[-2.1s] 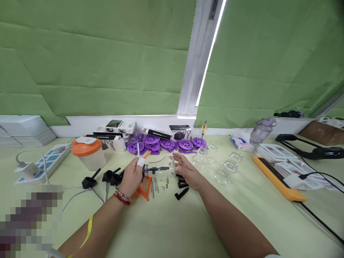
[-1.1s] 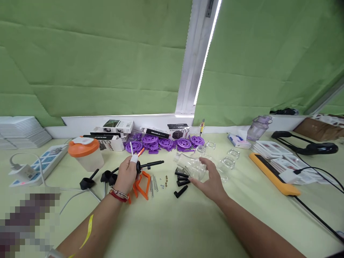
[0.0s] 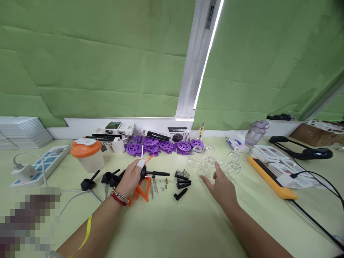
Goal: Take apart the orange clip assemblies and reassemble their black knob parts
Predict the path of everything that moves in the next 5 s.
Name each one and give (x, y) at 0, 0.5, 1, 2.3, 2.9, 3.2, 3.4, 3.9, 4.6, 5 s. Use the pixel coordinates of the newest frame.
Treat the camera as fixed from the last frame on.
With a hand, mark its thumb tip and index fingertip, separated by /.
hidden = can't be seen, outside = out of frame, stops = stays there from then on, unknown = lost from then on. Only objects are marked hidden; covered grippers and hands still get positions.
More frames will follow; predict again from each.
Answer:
black knob with metal spout: (143, 172) (149, 182) (152, 165) (153, 194) (149, 200) (148, 194) (150, 196) stops
orange clip lever: (149, 158) (162, 180) (161, 170) (158, 216) (153, 220) (151, 214) (155, 217) stops
black plastic plunger tube: (161, 174) (155, 210) (140, 189) (169, 192) (161, 198) (161, 194) stops
left hand: (145, 161)/(146, 170) (154, 169)/(155, 179) (153, 166)/(155, 160) (154, 206)/(153, 181) (153, 205)/(150, 192) (153, 200)/(149, 196) (156, 203)/(149, 202) stops
right hand: (203, 175)/(214, 163) (168, 167)/(169, 168) (172, 169)/(174, 171) (174, 190)/(169, 193) (166, 198)/(163, 193) (166, 196)/(163, 191) stops

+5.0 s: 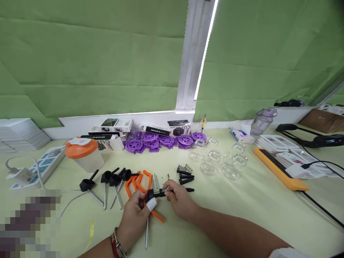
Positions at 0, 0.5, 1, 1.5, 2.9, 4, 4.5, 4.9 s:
black knob with metal spout: (150, 196) (150, 195) (150, 195) (150, 195) (150, 194) (148, 194) (153, 204) hidden
orange clip lever: (157, 216) (157, 215) (157, 214) (159, 214) (158, 213) (156, 213) (157, 227) (166, 227)
black plastic plunger tube: (162, 193) (162, 193) (162, 192) (163, 193) (163, 192) (164, 191) (181, 195) (185, 197)
small metal spring: hidden hidden hidden hidden hidden (157, 190) (173, 197) (176, 197)
left hand: (157, 200)/(148, 203) (157, 200)/(148, 203) (155, 199)/(149, 202) (157, 201)/(150, 202) (157, 200)/(149, 202) (154, 198)/(148, 200) (156, 208)/(152, 192) (166, 211)/(166, 195)
right hand: (167, 194)/(164, 191) (167, 194)/(164, 191) (168, 194)/(164, 188) (167, 194)/(164, 189) (168, 194)/(164, 190) (168, 193)/(166, 190) (183, 196)/(182, 199) (187, 196)/(185, 199)

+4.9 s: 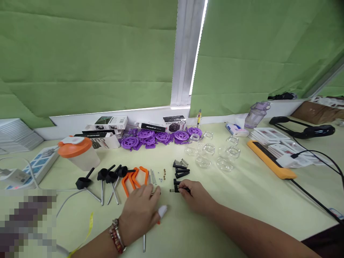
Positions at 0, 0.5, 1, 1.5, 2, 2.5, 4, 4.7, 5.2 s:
black knob with metal spout: hidden hidden hidden hidden hidden (144, 200) (161, 193) (173, 175) (161, 216)
orange clip lever: (158, 221) (158, 221) (158, 221) (158, 221) (158, 221) (158, 221) (153, 203) (148, 217) (153, 208)
small metal spring: (172, 191) (171, 185) (171, 180) (177, 162) (175, 163) (177, 162) hidden hidden hidden
left hand: (162, 204)/(162, 189) (165, 188)/(166, 195) (159, 182)/(165, 188) (161, 178)/(168, 176) (158, 181)/(168, 175) (143, 174)/(153, 171) (145, 197)/(150, 199) (145, 201)/(150, 202) (150, 200)/(151, 204)
right hand: (182, 189)/(180, 192) (182, 194)/(182, 193) (173, 186)/(170, 177) (175, 157)/(171, 154) (175, 161)/(174, 159) (189, 161)/(189, 163) (171, 197)/(165, 201) (180, 179)/(178, 182) (167, 215)/(163, 218)

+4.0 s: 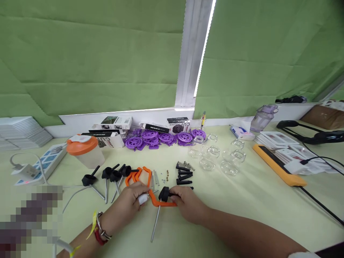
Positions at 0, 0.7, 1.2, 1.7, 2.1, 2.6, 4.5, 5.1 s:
black knob with metal spout: (164, 194) (176, 176) (164, 217) (158, 223) (166, 205) (165, 203) hidden (87, 190)
orange clip lever: (157, 203) (152, 217) (157, 208) (168, 234) (179, 215) (178, 217) (150, 200) (141, 179)
left hand: (148, 197)/(153, 200) (148, 201)/(153, 202) (153, 200)/(154, 204) (151, 205)/(150, 212) (145, 190)/(148, 198) (153, 182)/(150, 188) unknown
right hand: (174, 198)/(168, 202) (183, 181)/(181, 183) (170, 216)/(166, 219) (167, 224)/(164, 227) (171, 209)/(173, 213) (170, 206)/(172, 210) (159, 206)/(164, 211) (142, 182)/(147, 185)

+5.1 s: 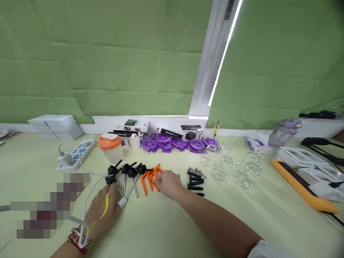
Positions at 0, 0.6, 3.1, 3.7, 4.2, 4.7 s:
black knob with metal spout: (111, 179) (109, 181) (115, 175) (115, 175) (115, 175) (118, 168)
orange clip lever: (156, 177) (151, 180) (159, 171) (159, 171) (161, 170) (164, 166)
black plastic plunger tube: (199, 194) (199, 194) (199, 194) (191, 193) (190, 190) (192, 182)
black plastic plunger tube: (196, 188) (196, 188) (196, 188) (192, 186) (190, 183) (192, 177)
black knob with metal spout: (112, 171) (112, 171) (112, 171) (112, 171) (112, 171) (119, 160)
black knob with metal spout: (126, 169) hidden hidden (128, 163) (128, 163) (129, 156)
black knob with metal spout: (132, 172) hidden hidden hidden (134, 165) (135, 158)
black knob with metal spout: (141, 169) (141, 169) (141, 169) (143, 165) (145, 161) (146, 155)
bunch of orange clip levers: (148, 180) (145, 180) (150, 174) (151, 174) (154, 174) (157, 167)
bunch of black plastic tubes: (195, 179) (195, 179) (195, 179) (192, 175) (189, 171) (189, 162)
left hand: (117, 200)/(117, 185) (139, 186)/(141, 167) (144, 151)/(134, 136) (148, 188)/(154, 168) (152, 186)/(161, 174) (154, 178)/(161, 165)
right hand: (156, 180)/(161, 184) (146, 187)/(150, 169) (208, 169)/(199, 162) (188, 188)/(187, 171) (186, 184)/(183, 171) (185, 170)/(184, 161)

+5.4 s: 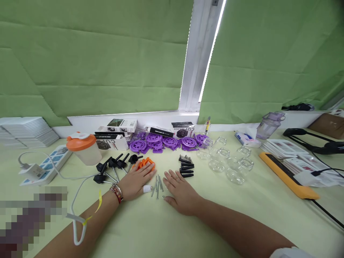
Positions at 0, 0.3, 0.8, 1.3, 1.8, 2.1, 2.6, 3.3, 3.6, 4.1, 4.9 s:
bunch of metal pins: (157, 186) (159, 186) hidden hidden hidden hidden hidden hidden (157, 163) stops
left hand: (152, 188)/(158, 170) (155, 201)/(161, 177) (166, 206)/(168, 183) (160, 213)/(164, 187) (165, 205)/(163, 182) (172, 193)/(164, 173) (173, 180)/(164, 163) (170, 180)/(164, 163) (183, 196)/(177, 173) (184, 179)/(178, 161) (181, 174)/(175, 160)
right hand: (165, 200)/(162, 180) (168, 200)/(165, 179) (167, 199)/(163, 180) (164, 205)/(162, 183) (163, 185)/(161, 174) (163, 176)/(162, 166) (164, 167)/(162, 159) (176, 161)/(178, 152) (180, 171)/(185, 155) (182, 165)/(182, 152) (186, 151)/(181, 147)

